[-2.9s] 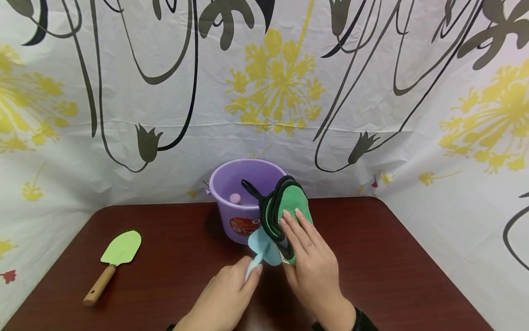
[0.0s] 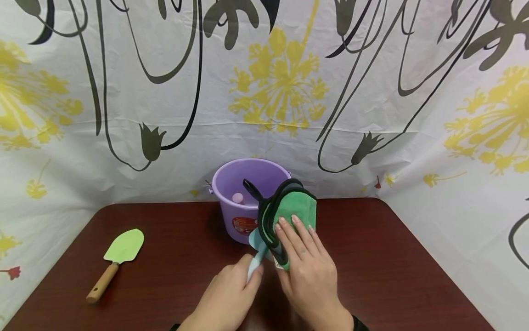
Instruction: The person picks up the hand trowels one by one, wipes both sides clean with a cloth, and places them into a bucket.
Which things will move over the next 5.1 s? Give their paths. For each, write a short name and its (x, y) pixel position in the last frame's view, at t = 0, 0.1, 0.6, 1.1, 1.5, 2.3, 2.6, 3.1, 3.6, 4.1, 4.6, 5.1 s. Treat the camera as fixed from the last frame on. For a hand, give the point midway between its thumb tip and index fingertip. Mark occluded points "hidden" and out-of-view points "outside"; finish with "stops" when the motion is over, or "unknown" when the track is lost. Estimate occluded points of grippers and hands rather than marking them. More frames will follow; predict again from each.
green cloth with black trim: (287, 217) (288, 215) (288, 217) (290, 223) (286, 233) (285, 240) (284, 237) (287, 228) (290, 219) (292, 218) (285, 234) (279, 244)
light blue plastic trowel: (260, 252) (261, 252) (262, 253) (262, 258) (255, 268) (252, 269) (252, 269) (257, 260) (263, 253) (264, 252) (253, 265) (254, 264)
right hand: (280, 239) (282, 238) (284, 241) (278, 247) (269, 259) (267, 264) (269, 259) (275, 251) (286, 239) (289, 236) (270, 255) (260, 272)

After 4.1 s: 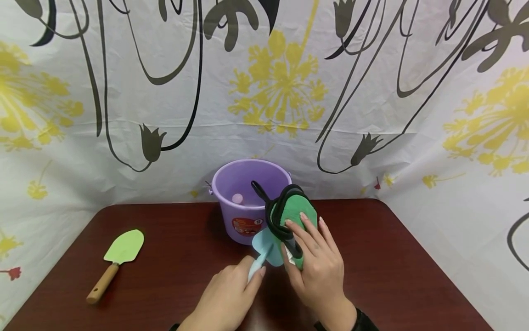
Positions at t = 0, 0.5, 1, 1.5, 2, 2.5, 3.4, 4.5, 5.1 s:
green cloth with black trim: (291, 218) (284, 235) (279, 245) (279, 241) (286, 228) (290, 221) (323, 236) (332, 232) (335, 234)
light blue plastic trowel: (264, 253) (252, 265) (254, 264) (256, 263) (257, 262) (264, 254) (267, 244) (245, 187) (240, 181)
left hand: (264, 276) (257, 275) (260, 277) (262, 273) (260, 275) (264, 278) (255, 271) (232, 200) (229, 189)
right hand: (289, 236) (270, 255) (260, 272) (262, 263) (275, 248) (289, 238) (344, 226) (355, 219) (356, 219)

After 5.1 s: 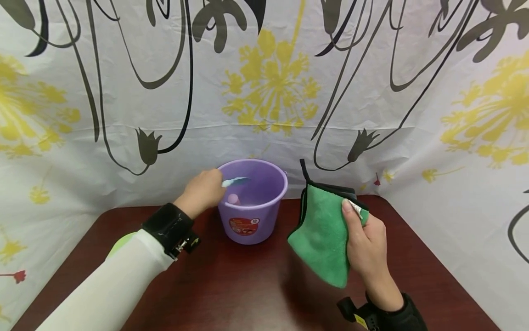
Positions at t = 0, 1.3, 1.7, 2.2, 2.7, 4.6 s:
green cloth with black trim: (326, 232) (317, 236) (317, 238) (314, 239) (312, 240) (309, 233)
light blue plastic trowel: (233, 181) (247, 195) (245, 199) hidden hidden (229, 203)
lime green trowel with wooden handle: (121, 245) (121, 245) (121, 245) (121, 245) (121, 245) (117, 262)
left hand: (223, 190) (238, 199) (235, 200) (240, 204) (240, 193) (116, 278)
right hand: (347, 216) (338, 223) (335, 225) (330, 223) (328, 224) (336, 203)

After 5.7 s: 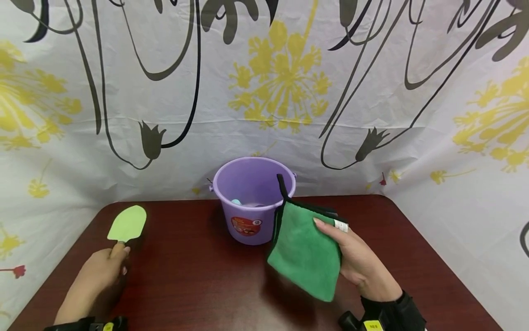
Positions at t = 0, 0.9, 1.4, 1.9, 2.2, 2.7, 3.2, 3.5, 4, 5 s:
green cloth with black trim: (308, 246) (312, 237) (321, 217) (317, 214) (306, 218) (288, 207) (275, 219) (270, 226) (275, 224) (288, 206)
lime green trowel with wooden handle: (122, 239) (159, 217) (206, 218) (244, 226) (250, 227) (249, 227) (244, 229) (242, 226) (247, 227) (256, 231)
left hand: (126, 258) (165, 226) (209, 227) (244, 241) (248, 246) (249, 244) (251, 238) (249, 240) (255, 242) (256, 250)
right hand: (315, 223) (337, 205) (355, 190) (346, 194) (318, 211) (284, 222) (262, 241) (252, 249) (261, 241) (295, 215)

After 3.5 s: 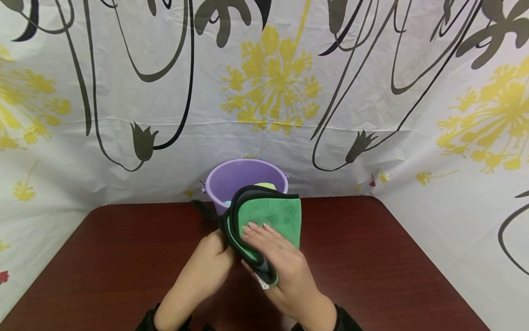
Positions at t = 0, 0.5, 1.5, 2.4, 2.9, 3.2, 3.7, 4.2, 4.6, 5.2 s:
green cloth with black trim: (263, 226) (268, 224) (281, 206) (260, 229) (258, 232) (264, 228) (272, 218) (279, 208) (277, 210) (259, 231)
lime green trowel with wooden handle: (236, 226) (240, 228) (250, 231) (237, 230) (237, 230) (238, 232) (241, 234) (248, 232) (245, 233) (237, 231)
left hand: (243, 240) (248, 242) (249, 250) (248, 245) (244, 246) (248, 244) (247, 248) (251, 251) (249, 251) (244, 245)
right hand: (246, 248) (254, 241) (287, 215) (245, 252) (244, 252) (255, 243) (270, 235) (286, 220) (280, 225) (251, 248)

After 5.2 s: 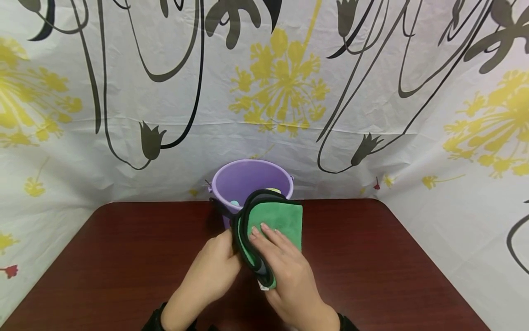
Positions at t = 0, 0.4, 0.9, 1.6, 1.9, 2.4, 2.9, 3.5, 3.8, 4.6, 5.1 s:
green cloth with black trim: (267, 231) (267, 232) (273, 225) (285, 212) (287, 210) (288, 213) (284, 212) (273, 229) (274, 229) (283, 216) (289, 218)
lime green trowel with wooden handle: (245, 231) (244, 231) (242, 237) (253, 235) (257, 235) (256, 237) (254, 238) hidden hidden (254, 239) (256, 237)
left hand: (252, 245) (251, 244) (253, 247) (257, 251) (258, 255) stops
right hand: (259, 248) (259, 250) (273, 244) (290, 227) (296, 221) (297, 221) (290, 228) (269, 248) (266, 248) (288, 232) (302, 224)

